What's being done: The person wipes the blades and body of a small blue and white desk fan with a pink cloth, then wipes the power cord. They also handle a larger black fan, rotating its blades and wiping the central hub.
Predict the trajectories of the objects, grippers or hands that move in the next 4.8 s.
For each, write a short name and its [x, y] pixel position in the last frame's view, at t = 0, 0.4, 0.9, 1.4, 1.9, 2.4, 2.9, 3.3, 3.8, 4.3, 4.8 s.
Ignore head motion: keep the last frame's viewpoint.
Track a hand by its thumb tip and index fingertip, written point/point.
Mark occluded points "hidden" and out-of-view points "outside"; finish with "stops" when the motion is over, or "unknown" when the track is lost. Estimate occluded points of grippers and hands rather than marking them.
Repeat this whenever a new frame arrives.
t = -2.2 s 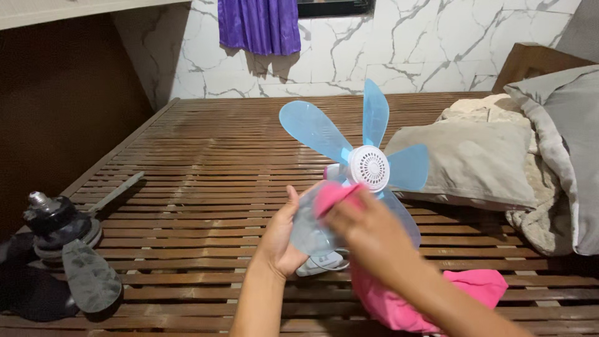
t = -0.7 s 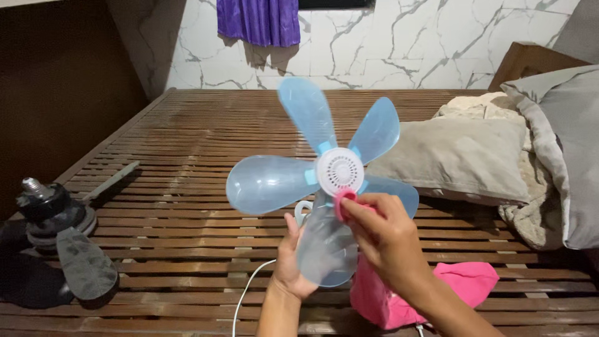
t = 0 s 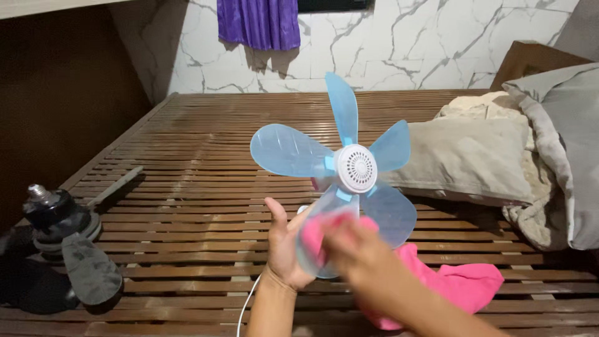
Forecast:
blue and white clip fan: [354, 170] [354, 170] [355, 167] [357, 164] [357, 166] [360, 164] [347, 173] [349, 176] [348, 177] [353, 175] [334, 185]
pink cloth: [426, 279] [426, 277] [394, 282] [399, 284] [399, 292] [396, 285] [417, 269] [410, 294] [429, 277] [402, 285] [406, 278]
left hand: [264, 199]/[341, 194] [272, 200]/[341, 195] [293, 207]/[313, 192] [257, 205]/[313, 177] [269, 207]/[314, 175] [280, 212]/[314, 187] [345, 205]/[353, 193] [319, 200]/[346, 204] [312, 199]/[346, 205] [322, 201]/[350, 206] [306, 210]/[326, 214]
right hand: [343, 260]/[333, 246] [339, 255]/[324, 240] [364, 227]/[342, 202] [358, 221]/[341, 196] [340, 225]/[327, 193] [347, 224]/[328, 194] [418, 202]/[396, 188] [368, 242]/[349, 217] [347, 290]/[338, 272] [375, 243]/[366, 228] [382, 228]/[375, 211]

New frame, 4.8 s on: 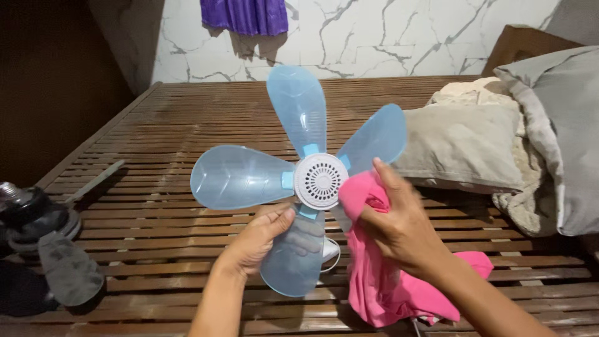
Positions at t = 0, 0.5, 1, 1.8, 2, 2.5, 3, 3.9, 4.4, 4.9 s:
blue and white clip fan: [320, 182] [310, 179] [301, 179] [282, 181] [281, 185] [281, 185] [284, 181] [314, 227] [323, 234] [290, 209]
pink cloth: [393, 276] [384, 283] [401, 283] [408, 270] [410, 270] [400, 261] [395, 273] [407, 282] [405, 253] [425, 271]
left hand: [292, 208]/[313, 212] [301, 229]/[327, 212] [299, 205]/[352, 191] [283, 210]/[332, 207] [283, 215]/[327, 213] [287, 216]/[316, 225] [258, 214]/[278, 238] [207, 158]/[207, 148] [357, 190]/[351, 187] [293, 176]/[287, 172]
right hand: [369, 226]/[361, 209] [353, 223]/[353, 203] [346, 264]/[333, 246] [417, 195]/[410, 172] [389, 175]/[387, 163] [395, 144]/[384, 130] [331, 212]/[321, 179] [337, 213]/[341, 212] [318, 249]/[325, 243] [384, 188]/[362, 178]

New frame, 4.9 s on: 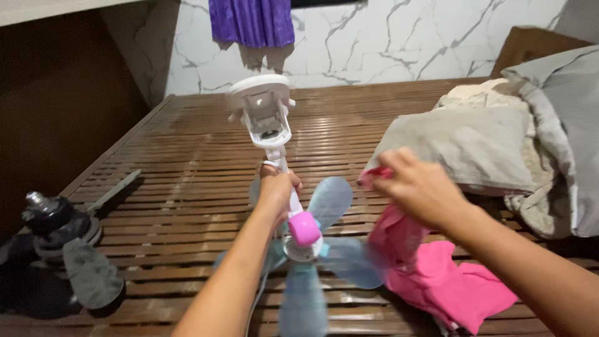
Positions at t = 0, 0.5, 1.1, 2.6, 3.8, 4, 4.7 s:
blue and white clip fan: [296, 213] [301, 243] [306, 246] [308, 252] stops
pink cloth: [431, 271] [445, 252] [425, 267] [443, 275] [430, 275] stops
left hand: [299, 181]/[293, 177] [298, 211]/[291, 206] [301, 189]/[295, 200] [297, 189]/[290, 192] [296, 189]/[291, 195] stops
right hand: [387, 191]/[366, 182] [450, 123]/[437, 119] [364, 232]/[354, 214] [361, 273]/[360, 251] [340, 295]/[327, 278] [342, 295]/[332, 278] [333, 299]/[321, 283]

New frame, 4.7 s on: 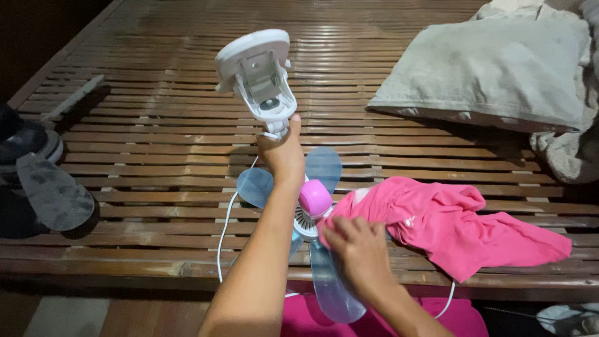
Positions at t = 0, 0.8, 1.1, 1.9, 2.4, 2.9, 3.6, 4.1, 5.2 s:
left hand: [297, 116]/[288, 126] [296, 118]/[288, 127] [295, 119]/[287, 129] [297, 119]/[289, 127] [298, 119]/[288, 130] [298, 119]/[291, 124] [297, 120]/[291, 126] [298, 120]/[291, 129] [322, 129]/[311, 142]
right hand: [332, 240]/[320, 224] [334, 252]/[317, 235] [315, 234]/[311, 223] [318, 251]/[321, 241] [319, 251]/[314, 229] [331, 257]/[323, 235] [343, 254]/[324, 226] [345, 255]/[324, 226] [348, 249]/[321, 214]

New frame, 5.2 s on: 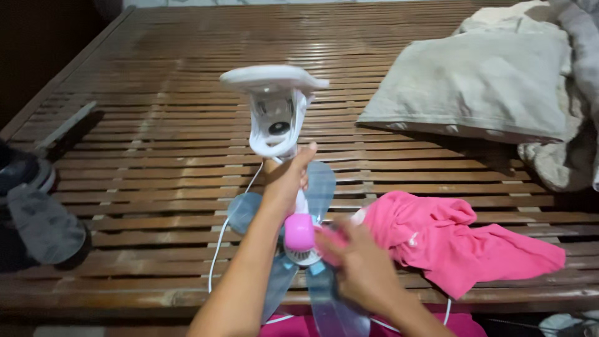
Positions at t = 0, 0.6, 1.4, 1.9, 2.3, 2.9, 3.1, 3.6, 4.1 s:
blue and white clip fan: [299, 213] [298, 219] [316, 204] [329, 191] [330, 182] [343, 190] [339, 193] [301, 188] [303, 204]
pink cloth: [445, 242] [447, 248] [480, 256] [483, 261] [465, 253] [468, 253] [474, 254] [496, 251] [452, 260]
left hand: [315, 148]/[305, 160] [318, 162]/[307, 170] [371, 195]/[378, 171] [372, 190]/[371, 164] [377, 175]/[368, 163] [398, 180]/[387, 153] [389, 152]/[374, 136] [286, 103]/[279, 120] [241, 138]/[256, 136]
right hand: [344, 266]/[316, 232] [343, 280]/[314, 241] [400, 258]/[381, 219] [373, 251]/[366, 209] [340, 257]/[326, 224] [352, 251]/[339, 211] [357, 252]/[357, 210] [513, 165]/[517, 141] [415, 145]/[416, 133]

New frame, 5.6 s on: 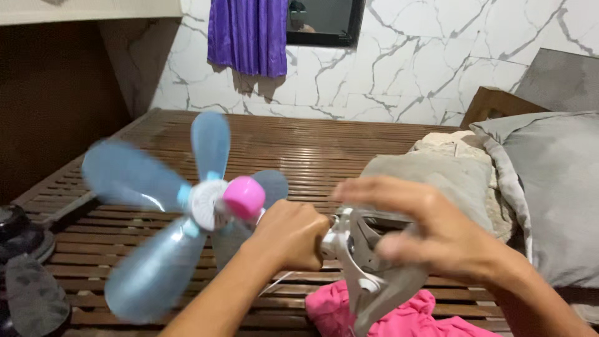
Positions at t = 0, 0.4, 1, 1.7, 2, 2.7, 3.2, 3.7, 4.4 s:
blue and white clip fan: [245, 211] [262, 200] [339, 171] [336, 172] [325, 171] [336, 191] [339, 195] [327, 207] [331, 194]
left hand: [308, 253]/[307, 241] [310, 266]/[309, 255] [355, 246]/[356, 239] [348, 231]/[353, 231] [344, 227]/[339, 227] [348, 248]/[324, 256] [352, 244]/[338, 251] outside/[317, 248] [334, 289]/[326, 241]
right hand: [390, 252]/[344, 191] outside/[349, 246] outside/[383, 286] [377, 330]/[388, 259] [358, 325]/[362, 240] [351, 315]/[357, 273] [359, 319]/[370, 272] [344, 319]/[355, 281] [337, 299]/[348, 263]

